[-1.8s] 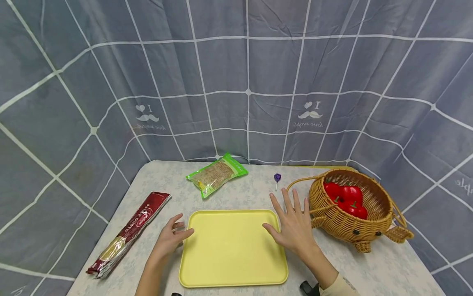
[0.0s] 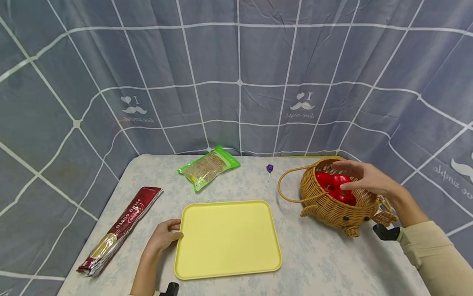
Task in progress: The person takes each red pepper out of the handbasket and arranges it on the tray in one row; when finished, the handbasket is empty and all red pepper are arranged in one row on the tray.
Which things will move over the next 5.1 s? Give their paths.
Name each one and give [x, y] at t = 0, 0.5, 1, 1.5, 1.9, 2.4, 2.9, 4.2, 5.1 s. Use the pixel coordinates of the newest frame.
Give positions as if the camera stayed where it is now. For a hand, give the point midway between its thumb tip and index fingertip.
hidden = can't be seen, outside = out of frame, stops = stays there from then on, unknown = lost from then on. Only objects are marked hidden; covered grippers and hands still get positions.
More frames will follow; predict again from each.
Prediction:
red bell pepper: [344, 197] [344, 197] [344, 197] [342, 198] [342, 197] [346, 190] [348, 177] [262, 175] [211, 189]
right hand: [335, 176] [345, 185] [350, 195] [343, 198] [341, 199] [346, 189] [350, 171] [261, 169] [208, 185]

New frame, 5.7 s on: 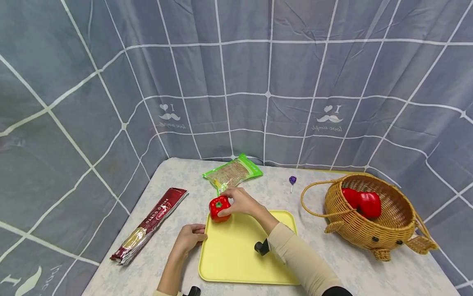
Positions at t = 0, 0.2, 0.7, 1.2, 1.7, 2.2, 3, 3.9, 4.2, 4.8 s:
right hand: [216, 205] [216, 205] [216, 205] [217, 204] [232, 194] [273, 185] [339, 187] [349, 195] [349, 199] unknown

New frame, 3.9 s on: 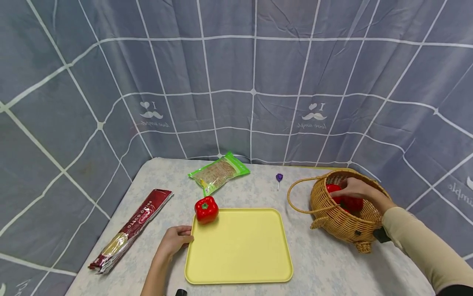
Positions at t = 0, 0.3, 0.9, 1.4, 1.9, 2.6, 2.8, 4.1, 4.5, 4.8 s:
red bell pepper: [334, 192] [334, 192] [335, 191] [336, 191] [337, 189] [341, 185] [343, 185] [306, 172] [281, 173] [264, 179]

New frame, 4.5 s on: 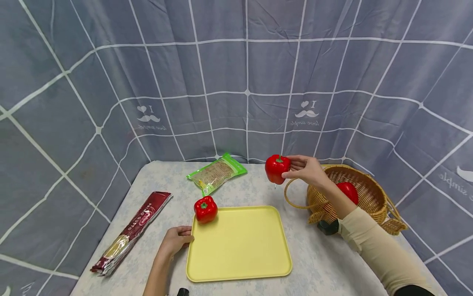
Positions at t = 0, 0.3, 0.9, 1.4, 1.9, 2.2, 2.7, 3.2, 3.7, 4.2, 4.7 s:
red bell pepper: [277, 169] [261, 175] [244, 190] [232, 203] [229, 207] stops
right hand: [283, 166] [266, 173] [248, 188] [236, 202] [232, 206] [232, 207] [232, 207] [244, 196] [275, 182] [317, 169] [337, 182]

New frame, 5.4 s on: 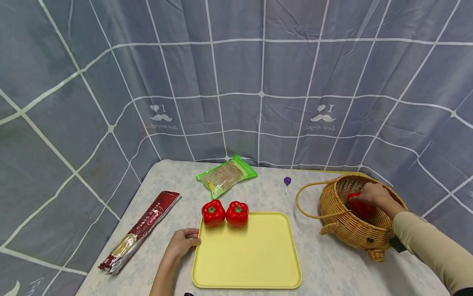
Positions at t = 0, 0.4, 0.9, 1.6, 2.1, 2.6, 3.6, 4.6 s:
red bell pepper: [361, 205] [362, 205] [364, 206] [364, 201] [364, 196] [362, 190] [338, 181] [276, 202]
right hand: [356, 201] [359, 204] [362, 206] [364, 202] [366, 191] [367, 186] [344, 178] [279, 202]

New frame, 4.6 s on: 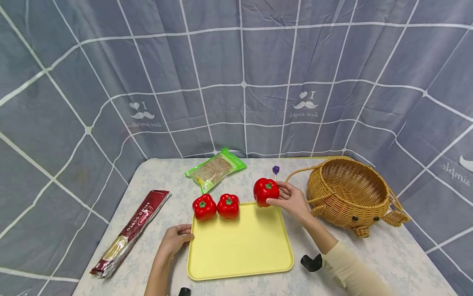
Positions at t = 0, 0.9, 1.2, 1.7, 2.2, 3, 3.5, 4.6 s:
red bell pepper: [266, 192] [253, 206] [255, 207] [250, 204] stops
right hand: [269, 191] [257, 203] [258, 206] [254, 206] [257, 205] [314, 174] [330, 185] [338, 204]

